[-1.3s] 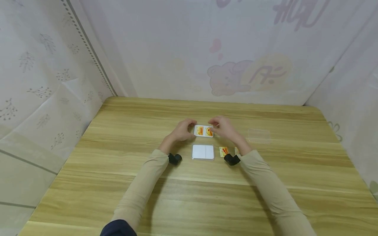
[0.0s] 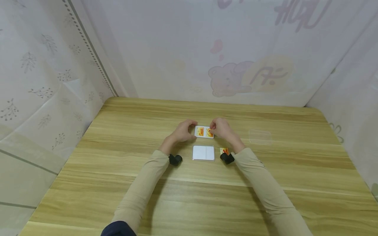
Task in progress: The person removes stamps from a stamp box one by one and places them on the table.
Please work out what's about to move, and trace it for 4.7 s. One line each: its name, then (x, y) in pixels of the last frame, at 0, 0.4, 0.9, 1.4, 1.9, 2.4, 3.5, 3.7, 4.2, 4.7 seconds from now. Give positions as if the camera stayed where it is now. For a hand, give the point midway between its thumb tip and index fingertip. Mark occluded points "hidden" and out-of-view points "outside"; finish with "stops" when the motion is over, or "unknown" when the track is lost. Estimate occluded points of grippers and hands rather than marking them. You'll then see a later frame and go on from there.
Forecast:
yellow and red stamp: (210, 133) (210, 133) (210, 133) (210, 133) (211, 132) (213, 131) (222, 131) (223, 131) (228, 131) (233, 131)
right hand: (207, 130) (206, 130) (206, 129) (207, 129) (209, 128) (211, 127) (219, 127) (221, 127) (225, 127) (230, 128)

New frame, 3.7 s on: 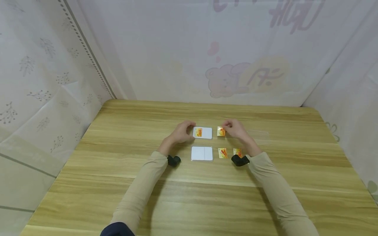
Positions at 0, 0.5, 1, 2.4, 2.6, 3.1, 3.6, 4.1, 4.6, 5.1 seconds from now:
yellow and red stamp: (221, 131) (225, 131) (230, 131) (236, 135) stops
right hand: (219, 128) (223, 127) (228, 128) (234, 132) (234, 132) (235, 132) (231, 129) (223, 128) (216, 127) (209, 126)

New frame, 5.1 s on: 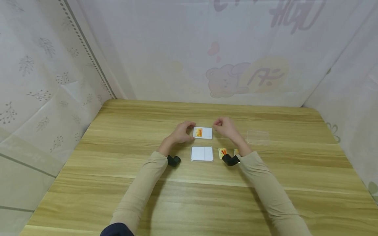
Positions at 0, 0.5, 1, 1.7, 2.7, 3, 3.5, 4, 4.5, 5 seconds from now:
right hand: (210, 126) (204, 126) (199, 126) (196, 127) (194, 131) stops

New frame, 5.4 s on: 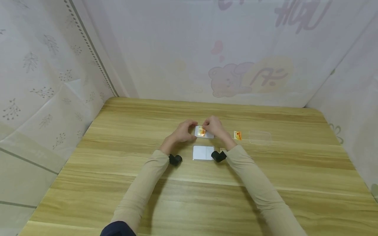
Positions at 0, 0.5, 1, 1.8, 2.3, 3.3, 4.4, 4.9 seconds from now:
yellow and red stamp: (202, 131) (206, 130) (209, 129) (216, 129) (220, 129) (224, 133) stops
left hand: (192, 131) (192, 131) (192, 131) (192, 131) (192, 131) (192, 131) (193, 131) (200, 126)
right hand: (199, 127) (202, 126) (206, 125) (213, 125) (217, 125) (222, 129) (223, 129) (230, 126)

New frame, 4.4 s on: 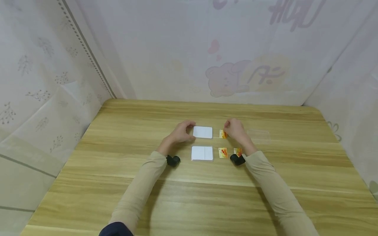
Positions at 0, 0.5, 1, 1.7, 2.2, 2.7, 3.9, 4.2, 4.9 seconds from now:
clear plastic box lid: (259, 136) (259, 136) (259, 136) (259, 136) (259, 136) (259, 136) (259, 136) (257, 133) (250, 131)
left hand: (191, 131) (198, 126) (210, 125) (233, 127) (246, 130) (253, 133) (250, 131) (248, 130) (241, 128)
right hand: (221, 129) (228, 126) (238, 127) (253, 129) (259, 132) (261, 135) (262, 134) (259, 133) (253, 131)

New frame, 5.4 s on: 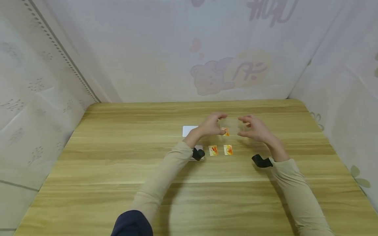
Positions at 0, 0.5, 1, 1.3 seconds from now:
clear plastic box lid: (232, 126) (223, 125) (215, 125) (210, 126)
left hand: (222, 125) (214, 124) (206, 124) (201, 125)
right hand: (235, 126) (227, 126) (218, 126) (213, 126)

